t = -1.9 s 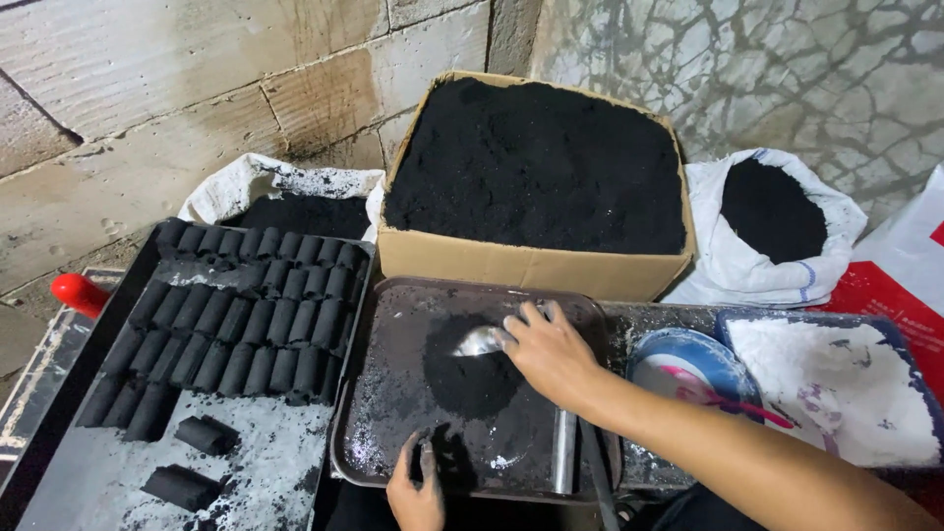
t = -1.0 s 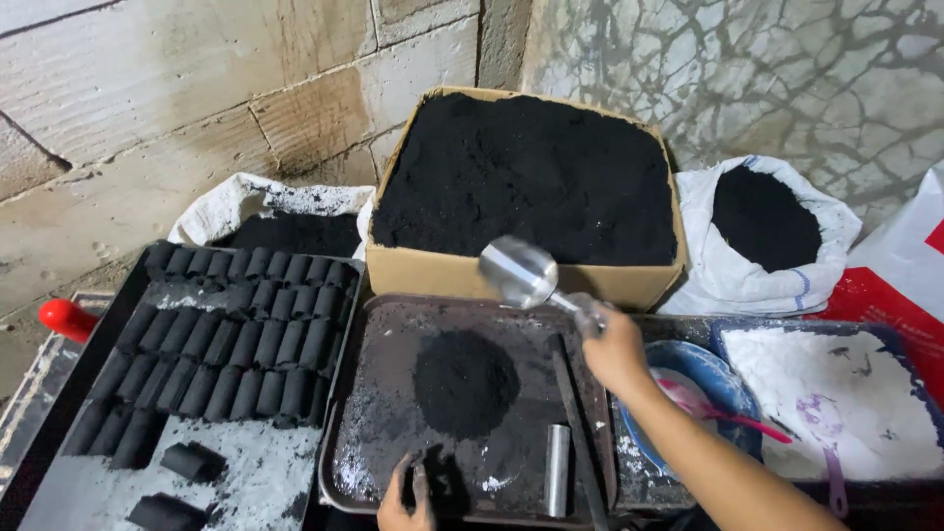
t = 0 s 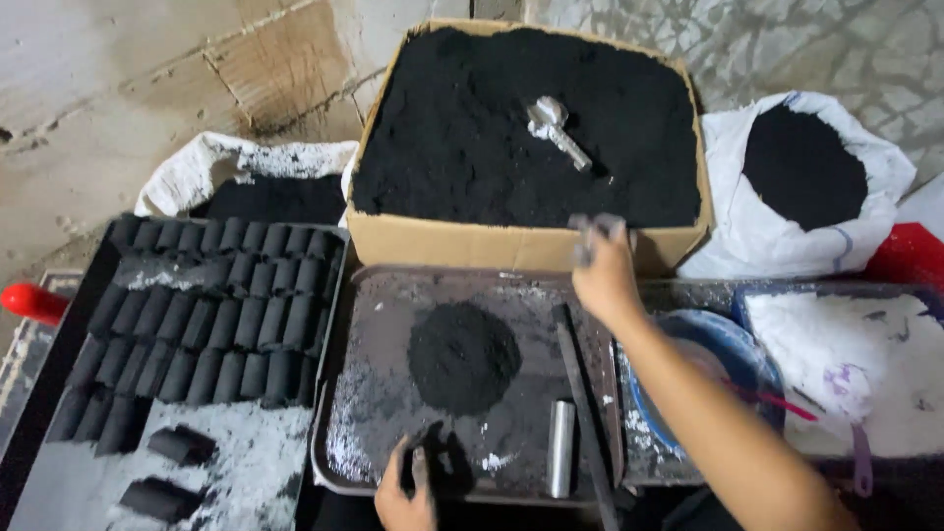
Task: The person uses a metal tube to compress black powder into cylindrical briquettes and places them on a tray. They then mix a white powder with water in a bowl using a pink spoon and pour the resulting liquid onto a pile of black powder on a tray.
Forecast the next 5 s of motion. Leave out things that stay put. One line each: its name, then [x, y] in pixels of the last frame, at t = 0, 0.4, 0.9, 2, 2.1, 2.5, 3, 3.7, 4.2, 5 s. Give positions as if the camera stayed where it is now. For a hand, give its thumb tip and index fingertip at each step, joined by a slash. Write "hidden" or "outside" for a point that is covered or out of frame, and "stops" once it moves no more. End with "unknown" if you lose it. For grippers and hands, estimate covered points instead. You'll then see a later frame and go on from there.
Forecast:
right hand: [584, 249]/[575, 220] [561, 429]/[561, 395] [446, 385]/[456, 357] [435, 388]/[450, 362] [433, 396]/[441, 375] [442, 389]/[456, 363] [442, 387]/[457, 353] [452, 392]/[461, 369] [449, 395]/[451, 356] [437, 393]/[451, 363]

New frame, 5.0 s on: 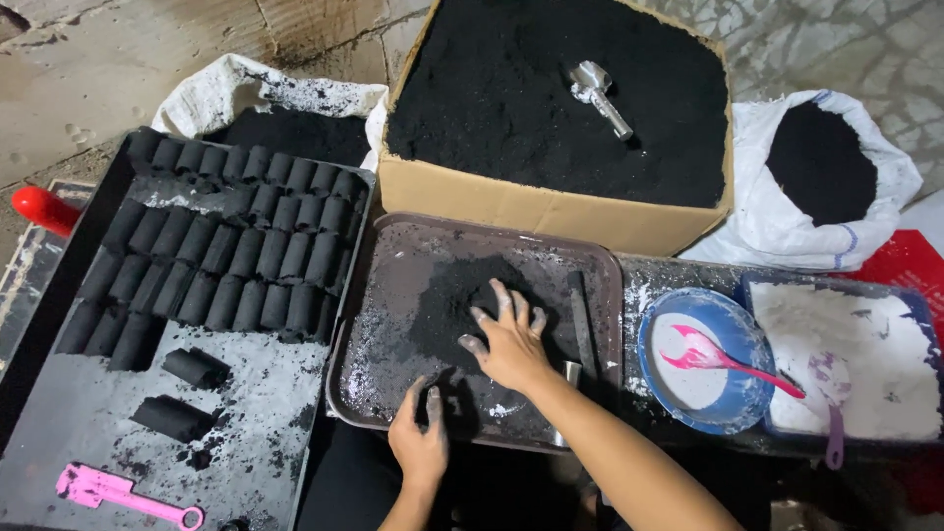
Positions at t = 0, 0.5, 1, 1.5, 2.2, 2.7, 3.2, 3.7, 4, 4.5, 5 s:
blue plastic bowl: [705, 360] [705, 360] [705, 360] [705, 360] [705, 360] [705, 360] [703, 357] [702, 374] [632, 383] [502, 339] [459, 277]
pink spoon: [726, 361] [726, 361] [726, 361] [726, 361] [726, 361] [726, 361] [726, 361] [726, 361] [726, 361] [726, 361] [475, 255]
left hand: [432, 393]/[427, 379] [431, 394]/[428, 378] [432, 394]/[428, 379] [433, 393]/[428, 378] [433, 394]/[427, 379] [435, 396]/[425, 380] [440, 403]/[432, 386] [502, 422]/[503, 405] [581, 442]/[547, 398] [441, 374]/[430, 341] [387, 284]/[388, 254]
right hand: [461, 337]/[473, 312] [452, 338]/[462, 318] [458, 328]/[470, 307] [467, 324]/[486, 305] [460, 338]/[471, 320] [611, 370]/[622, 357] [739, 413]/[735, 432] [774, 460]/[763, 453] [719, 474]/[729, 450] [573, 409]/[598, 381] [522, 296]/[520, 255]

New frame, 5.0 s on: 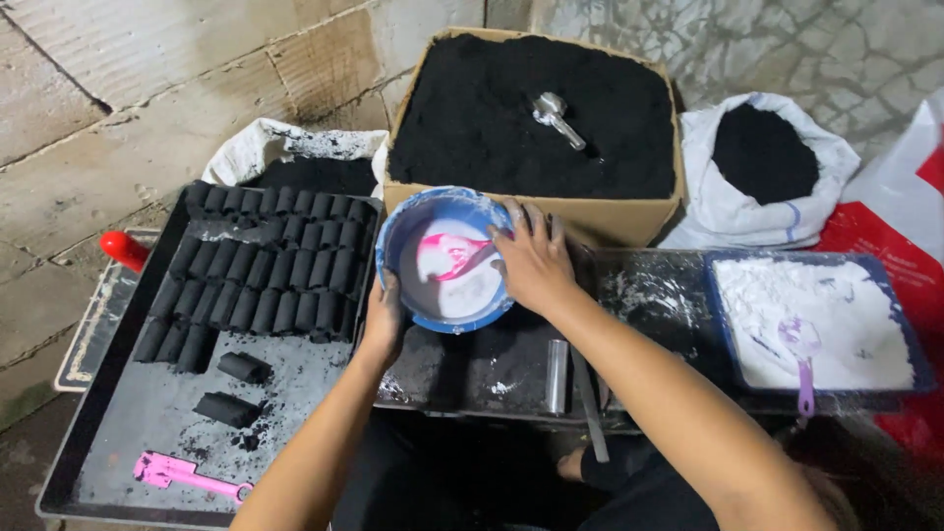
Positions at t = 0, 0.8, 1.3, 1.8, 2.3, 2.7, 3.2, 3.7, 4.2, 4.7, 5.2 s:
blue plastic bowl: [450, 258] [440, 247] [415, 237] [418, 232] [424, 247] [408, 233] [422, 239] [434, 231] [441, 226] stops
pink spoon: [469, 254] [466, 208] [437, 283] [414, 243] [416, 255] [462, 231] [463, 265] [450, 259] [471, 227] [487, 229] [487, 228]
left hand: [392, 255]/[394, 240] [381, 244]/[377, 233] [356, 245]/[354, 230] [354, 235]/[362, 219] [363, 245]/[365, 232] [353, 242]/[341, 229] [367, 245]/[352, 233] [384, 235]/[372, 226] [398, 233]/[381, 218] stops
right hand: [496, 262]/[493, 233] [495, 221]/[490, 211] [458, 287]/[451, 283] [439, 253]/[435, 250] [446, 240]/[448, 244] [485, 249]/[472, 230] [492, 276]/[486, 268] [472, 260]/[471, 260] [504, 231]/[501, 230] [523, 229]/[517, 226] [525, 228]/[520, 228]

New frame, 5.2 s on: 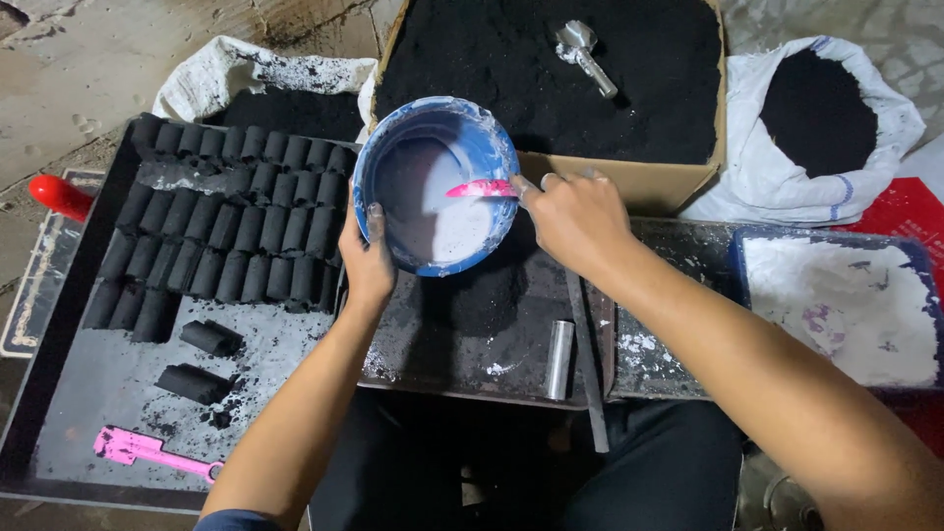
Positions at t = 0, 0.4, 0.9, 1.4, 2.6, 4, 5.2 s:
pink spoon: [490, 189] [486, 193] [488, 195] [487, 192] [483, 189] [487, 183] [524, 184]
left hand: [377, 205]/[354, 176] [389, 201]/[362, 165] [391, 202]/[365, 163] [377, 198]/[351, 159] [373, 198]/[347, 159] [381, 209]/[354, 163] [366, 205]/[360, 205]
right hand: [540, 205]/[534, 204] [536, 205]/[527, 203] [537, 205]/[521, 197] [537, 206]/[528, 203] [537, 203]/[527, 198] [544, 194]/[529, 187] [565, 214]/[566, 206]

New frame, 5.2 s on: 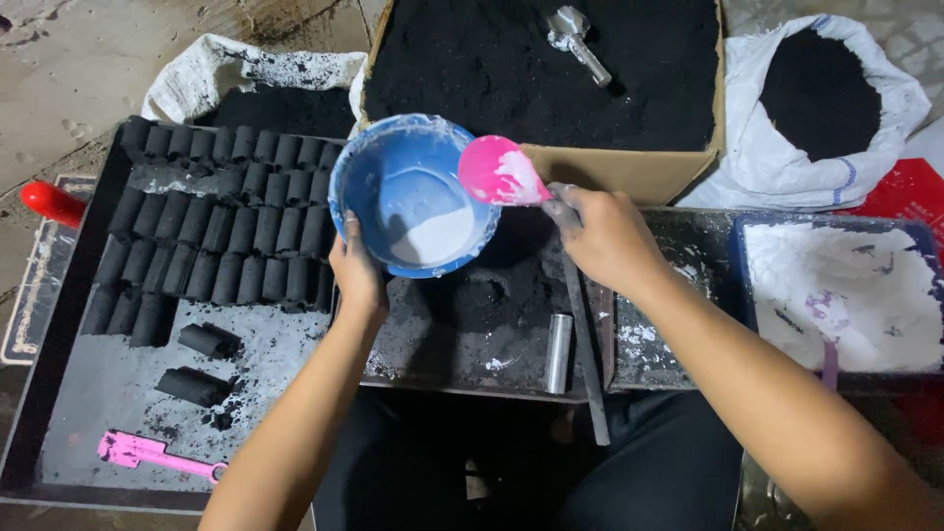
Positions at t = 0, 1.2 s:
blue plastic bowl: [416, 196] [718, 289]
pink spoon: [513, 178] [746, 310]
left hand: [353, 205]/[349, 204] [674, 284]/[653, 276]
right hand: [555, 209]/[557, 200] [764, 346]/[776, 348]

